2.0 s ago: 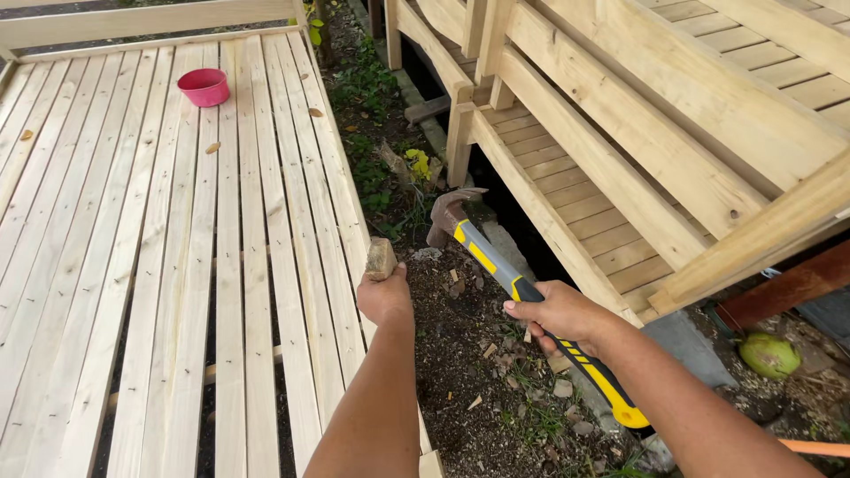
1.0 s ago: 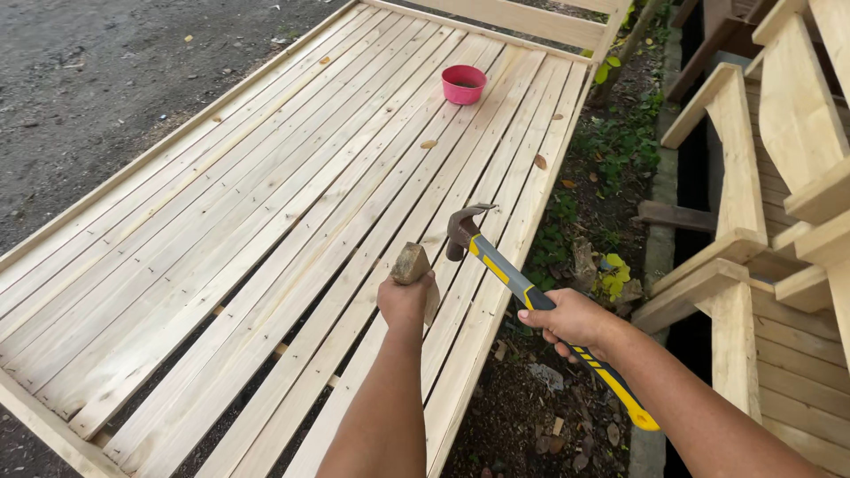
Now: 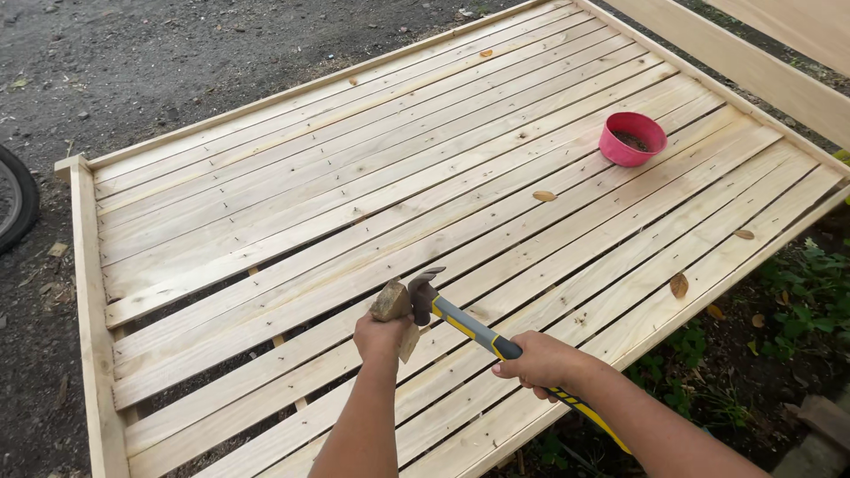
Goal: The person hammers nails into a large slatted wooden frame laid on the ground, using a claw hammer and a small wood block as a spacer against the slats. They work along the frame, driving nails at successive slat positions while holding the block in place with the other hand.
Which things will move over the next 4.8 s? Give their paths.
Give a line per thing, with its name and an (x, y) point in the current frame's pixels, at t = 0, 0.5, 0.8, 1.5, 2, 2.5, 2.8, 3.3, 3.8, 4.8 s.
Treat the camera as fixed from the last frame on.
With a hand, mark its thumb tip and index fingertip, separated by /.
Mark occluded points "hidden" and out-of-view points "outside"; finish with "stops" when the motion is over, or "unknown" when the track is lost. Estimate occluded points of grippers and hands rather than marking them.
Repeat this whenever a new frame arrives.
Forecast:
claw hammer with yellow and grey handle: (494, 343) (494, 371) (493, 379) (495, 381) (481, 378) (488, 400) (491, 399) (490, 406) (497, 403) (522, 406)
small wood block: (394, 308) (404, 387) (407, 391) (404, 385) (406, 383) (409, 392) (404, 394) (399, 399) (398, 396) (411, 391)
left hand: (413, 315)/(393, 310) (418, 391)/(398, 377) (421, 398)/(407, 380) (421, 398)/(408, 375) (424, 396)/(409, 373) (422, 395)/(409, 374) (423, 402)/(410, 383) stops
right hand: (494, 370)/(512, 373) (499, 398)/(514, 395) (497, 404)/(513, 402) (495, 409)/(510, 410) (485, 408)/(491, 405) (494, 426)/(506, 413) (499, 430)/(504, 411) (500, 441)/(503, 420) (507, 433)/(507, 415) (521, 429)/(534, 422)

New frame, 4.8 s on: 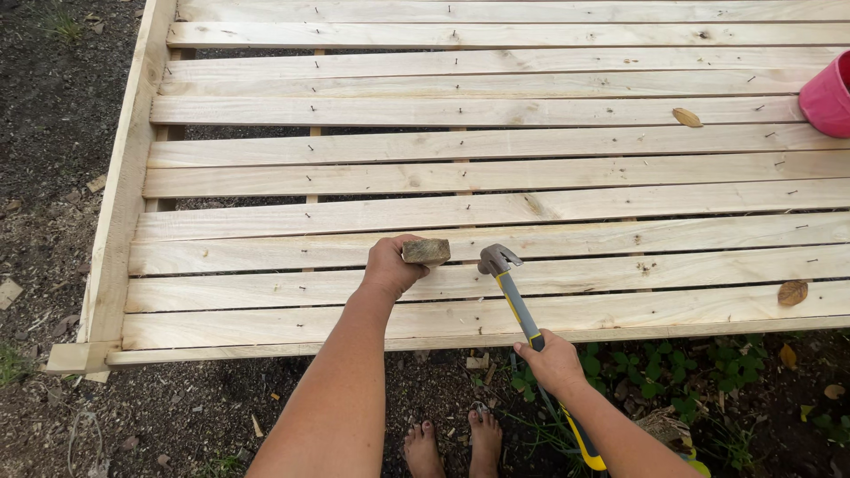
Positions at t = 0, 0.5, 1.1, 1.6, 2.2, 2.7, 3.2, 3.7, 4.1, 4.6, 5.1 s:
claw hammer with yellow and grey handle: (527, 325) (513, 317) (540, 309) (541, 309) (524, 333) (527, 323) (530, 328) (531, 326) (528, 330) (528, 328) (504, 277)
small wood block: (426, 252) (430, 251) (429, 246) (427, 247) (429, 249) (432, 252) (431, 252) (426, 260) (456, 198) (428, 224) (419, 221)
left hand: (430, 270)/(429, 248) (432, 269)/(432, 249) (433, 264)/(433, 245) (428, 266)/(428, 246) (432, 267)/(430, 245) (434, 268)/(433, 249) (433, 270)/(433, 250) (430, 277)/(436, 254) (454, 223)/(456, 193) (430, 239)/(430, 217) (431, 235)/(432, 212)
right hand: (515, 344)/(531, 346) (504, 333)/(516, 332) (522, 336)/(532, 342) (518, 327)/(532, 335) (520, 350)/(533, 357) (521, 348)/(537, 352) (528, 355)/(541, 354) (526, 358)/(537, 358) (519, 356)/(529, 361) (520, 356)/(533, 357) (491, 296)/(506, 303)

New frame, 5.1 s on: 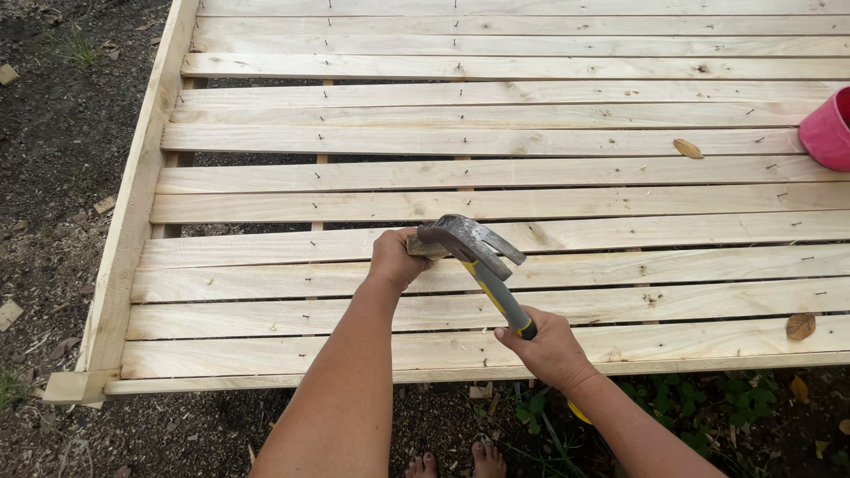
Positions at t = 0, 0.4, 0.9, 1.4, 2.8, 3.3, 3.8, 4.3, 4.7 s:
claw hammer with yellow and grey handle: (509, 305) (519, 298) (539, 336) (543, 349) (553, 336) (543, 353) (539, 341) (536, 320) (540, 309)
right hand: (496, 325)/(511, 332) (503, 323)/(521, 335) (528, 358)/(540, 363) (531, 377)/(542, 383) (527, 361)/(537, 375) (520, 368)/(533, 378) (516, 356)/(527, 366) (515, 342)/(527, 350) (520, 337)/(534, 349)

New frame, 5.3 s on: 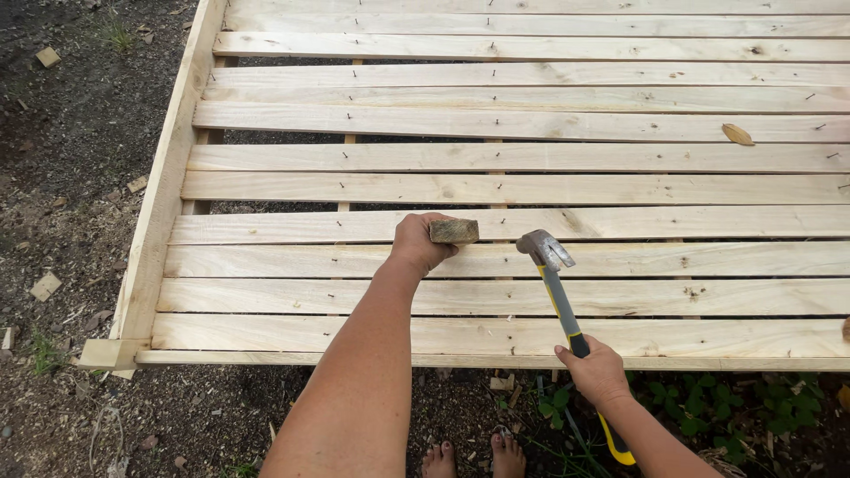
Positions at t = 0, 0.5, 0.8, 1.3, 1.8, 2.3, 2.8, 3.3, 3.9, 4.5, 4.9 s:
claw hammer with yellow and grey handle: (568, 320) (590, 344) (600, 304) (594, 300) (592, 299) (590, 300) (587, 306) (586, 332) (575, 331) (552, 312) (560, 314)
right hand: (556, 346)/(570, 353) (608, 356)/(603, 337) (625, 317)/(615, 304) (617, 312)/(609, 302) (620, 303)/(604, 300) (617, 305)/(604, 301) (619, 312)/(605, 305) (601, 347)/(602, 333) (560, 348)/(574, 348) (542, 334)/(560, 342) (549, 329)/(564, 334)

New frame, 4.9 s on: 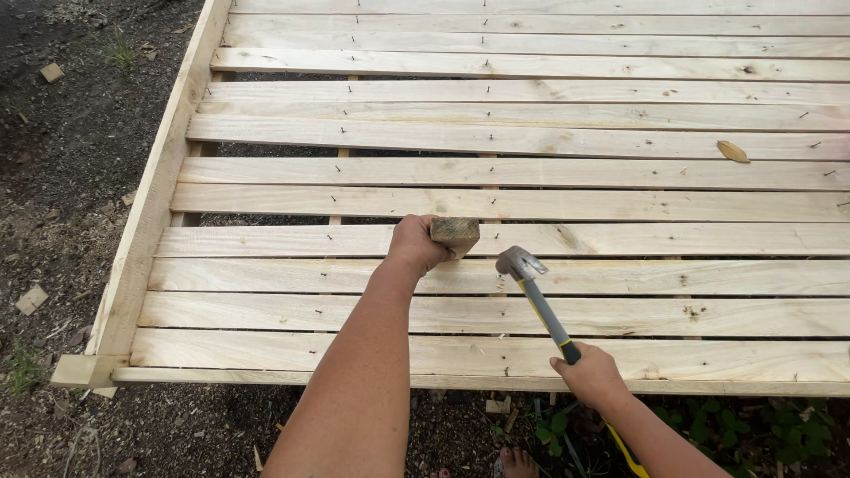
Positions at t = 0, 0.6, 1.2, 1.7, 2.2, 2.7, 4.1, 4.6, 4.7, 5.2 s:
claw hammer with yellow and grey handle: (558, 333) (551, 336) (561, 330) (561, 324) (570, 310) (569, 328) (565, 323) (562, 288) (551, 309) (554, 296)
small wood block: (456, 235) (452, 237) (448, 240) (446, 252) (469, 222) (468, 214) (461, 218) (469, 216) (471, 217) (457, 214)
left hand: (456, 257)/(453, 231) (458, 250)/(458, 229) (450, 263)/(448, 239) (447, 269)/(451, 249) (465, 246)/(460, 221) (469, 233)/(472, 207) (467, 237)/(465, 216) (470, 234)/(471, 215) (473, 234)/(471, 213) (462, 233)/(462, 215)
right hand: (546, 349)/(561, 354) (547, 363)/(558, 363) (557, 356)/(576, 360) (568, 356)/(579, 355) (579, 345)/(595, 344) (566, 359)/(585, 361) (555, 349)/(567, 354) (537, 313)/(551, 329) (532, 330)/(546, 341) (532, 318)/(549, 335)

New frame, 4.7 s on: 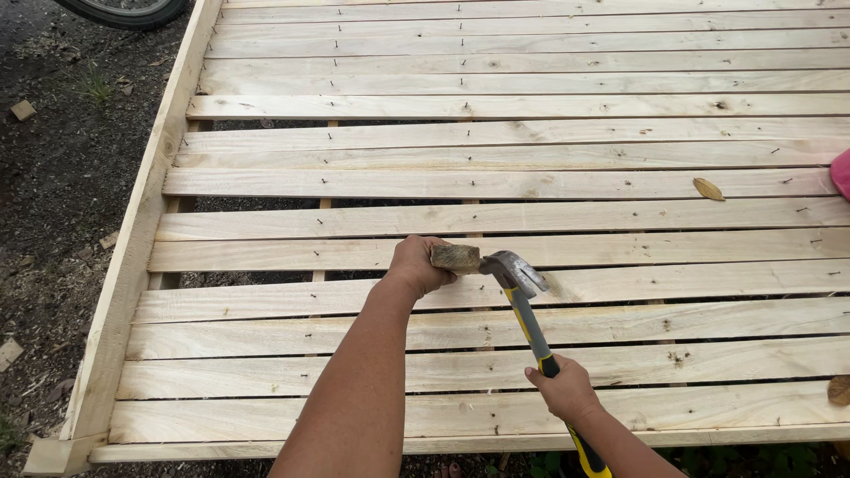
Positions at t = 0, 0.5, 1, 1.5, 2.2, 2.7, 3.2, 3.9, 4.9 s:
claw hammer with yellow and grey handle: (539, 345) (542, 333) (552, 307) (553, 279) (540, 325) (545, 327) (538, 348) (490, 352) (376, 349)
small wood block: (456, 259) (441, 255) (441, 256) (441, 261) (440, 260) (444, 259) (464, 285) (317, 263) (276, 285)
left hand: (457, 277)/(455, 255) (446, 276)/(446, 256) (445, 278)/(447, 258) (447, 280)/(448, 258) (447, 279)/(448, 259) (449, 279)/(449, 260) (462, 293)/(465, 273) (326, 282)/(316, 251) (280, 306)/(280, 283)
right hand: (521, 368)/(536, 379) (520, 357)/(538, 374) (524, 330)/(541, 349) (530, 308)/(543, 323) (526, 344)/(534, 351) (526, 344)/(543, 360) (535, 379)/(546, 380) (483, 381)/(499, 385) (359, 379)/(379, 389)

